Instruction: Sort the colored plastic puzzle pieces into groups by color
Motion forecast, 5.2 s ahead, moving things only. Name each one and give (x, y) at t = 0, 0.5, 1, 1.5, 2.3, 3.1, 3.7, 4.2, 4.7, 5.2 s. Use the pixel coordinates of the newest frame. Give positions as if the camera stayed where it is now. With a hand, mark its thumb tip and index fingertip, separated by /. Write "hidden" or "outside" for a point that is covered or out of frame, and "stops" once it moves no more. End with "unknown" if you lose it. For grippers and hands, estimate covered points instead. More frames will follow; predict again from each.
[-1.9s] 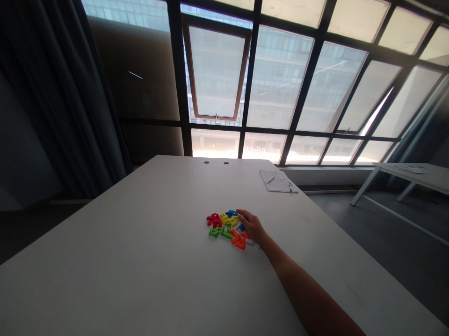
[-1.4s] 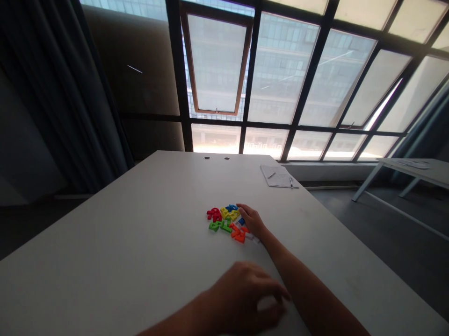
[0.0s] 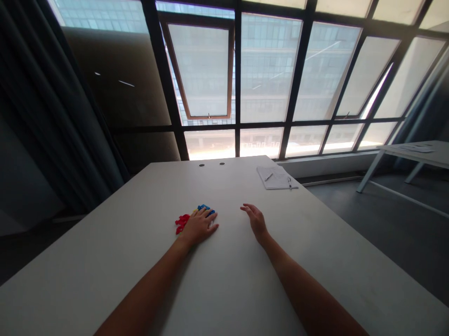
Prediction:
pile of colored plastic puzzle pieces: (191, 218) (183, 218) (182, 224) stops
left hand: (217, 225)/(218, 215) (210, 227)/(211, 215) (219, 231)/(221, 221) (215, 253)/(222, 250) (224, 290)/(220, 247) (223, 286)/(221, 247) unknown
right hand: (247, 207)/(243, 206) (242, 210)/(239, 209) (241, 212)/(237, 211) (243, 233)/(239, 234) (236, 290)/(235, 247) (235, 282)/(235, 245) stops

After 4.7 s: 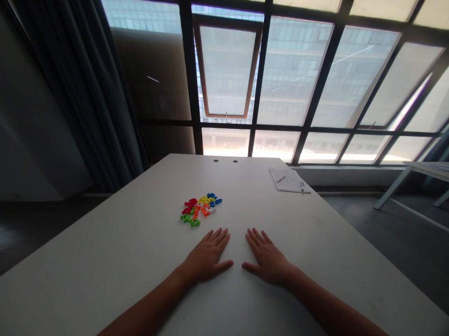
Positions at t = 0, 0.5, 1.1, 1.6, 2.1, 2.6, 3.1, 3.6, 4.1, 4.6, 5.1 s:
pile of colored plastic puzzle pieces: (199, 209) (199, 209) (199, 209) (199, 209) (199, 209) (204, 208) (205, 211) (203, 216) (228, 258) (238, 270) (234, 263)
red plastic puzzle piece: hidden hidden hidden hidden hidden hidden hidden (183, 207) (217, 242) stops
right hand: (242, 267)/(244, 235) (243, 266)/(244, 235) (242, 266)/(244, 235) (242, 268)/(244, 235) (242, 267)/(243, 235) (243, 268)/(243, 236) (243, 268)/(243, 236) (243, 267)/(243, 236) (250, 246)/(250, 225) (258, 234)/(252, 222) (254, 236)/(251, 226)

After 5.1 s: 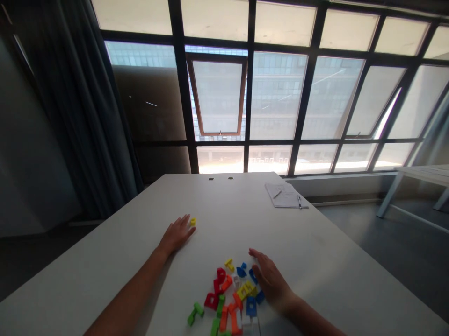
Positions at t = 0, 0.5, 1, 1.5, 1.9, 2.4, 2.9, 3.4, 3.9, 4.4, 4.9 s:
yellow plastic puzzle piece: (193, 222) (212, 226) (231, 263) (222, 263) (221, 263) (244, 245) (263, 232) (258, 232) (250, 226) (251, 209) (252, 209)
left hand: (194, 227)/(191, 217) (213, 230)/(213, 221) (227, 260)/(236, 255) (210, 263)/(215, 261) (211, 266)/(213, 270) stops
right hand: (252, 266)/(248, 253) (248, 272)/(244, 263) (248, 272)/(244, 266) (249, 274)/(245, 274) (238, 262)/(222, 268) (250, 248)/(242, 246) (267, 230)/(264, 231) (263, 235)/(261, 233) (250, 237)/(251, 225) (247, 216)/(253, 207) (254, 220)/(258, 215)

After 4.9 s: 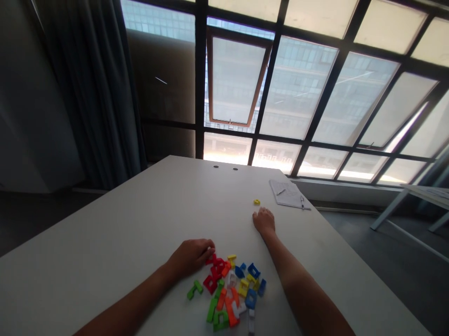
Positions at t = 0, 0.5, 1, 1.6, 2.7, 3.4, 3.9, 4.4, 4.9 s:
yellow plastic puzzle piece: (232, 259) (232, 259) (238, 247) (255, 224) (258, 207) stops
blue plastic puzzle piece: (240, 271) (240, 271) (240, 271) (240, 271) (240, 271) (241, 256) (270, 220) (272, 204) (274, 203)
right hand: (255, 213)/(260, 209) (248, 258)/(238, 252) (247, 247)/(237, 249) (251, 241)/(253, 225) (251, 227)/(252, 218) (253, 255)/(244, 256) (268, 233)/(271, 222) (262, 211)/(272, 206) (267, 213)/(274, 209)

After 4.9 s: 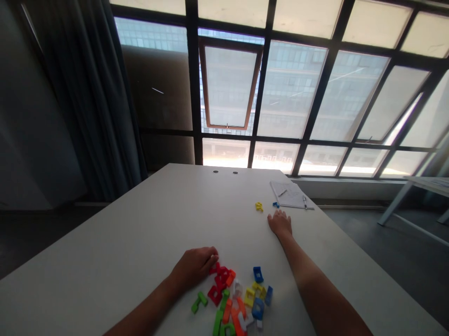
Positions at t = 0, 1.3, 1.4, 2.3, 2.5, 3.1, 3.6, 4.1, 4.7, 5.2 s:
blue plastic puzzle piece: (258, 274) (265, 259) (266, 261) (274, 233) (280, 222) (276, 208) stops
blue plastic puzzle piece: (269, 295) (269, 295) (269, 295) (269, 295) (269, 295) (269, 295) (269, 295) (269, 295) (267, 271) (266, 266)
right hand: (270, 215)/(276, 210) (265, 260)/(260, 255) (267, 257)/(263, 254) (276, 247)/(271, 237) (280, 234)/(278, 224) (275, 217)/(274, 210) (280, 216)/(279, 211) (276, 275)/(271, 276) (271, 274)/(265, 268) (271, 271)/(266, 266)

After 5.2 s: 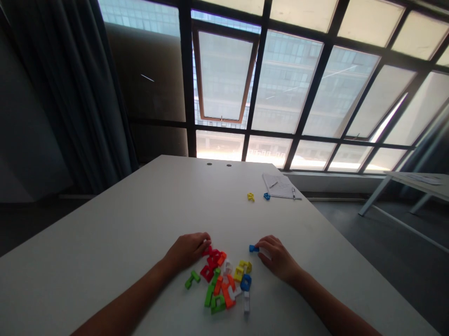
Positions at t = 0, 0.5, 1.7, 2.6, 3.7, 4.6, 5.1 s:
blue plastic puzzle piece: (254, 248) (253, 241) (267, 198) stops
blue plastic puzzle piece: (246, 282) (246, 282) (246, 282) (246, 282) (271, 219) (269, 201) (269, 201)
right hand: (259, 253)/(254, 249) (258, 248)/(255, 245) (264, 205)/(267, 199) (257, 274)/(250, 274) (275, 223)/(272, 220) (276, 207)/(278, 200) (264, 245)/(257, 242)

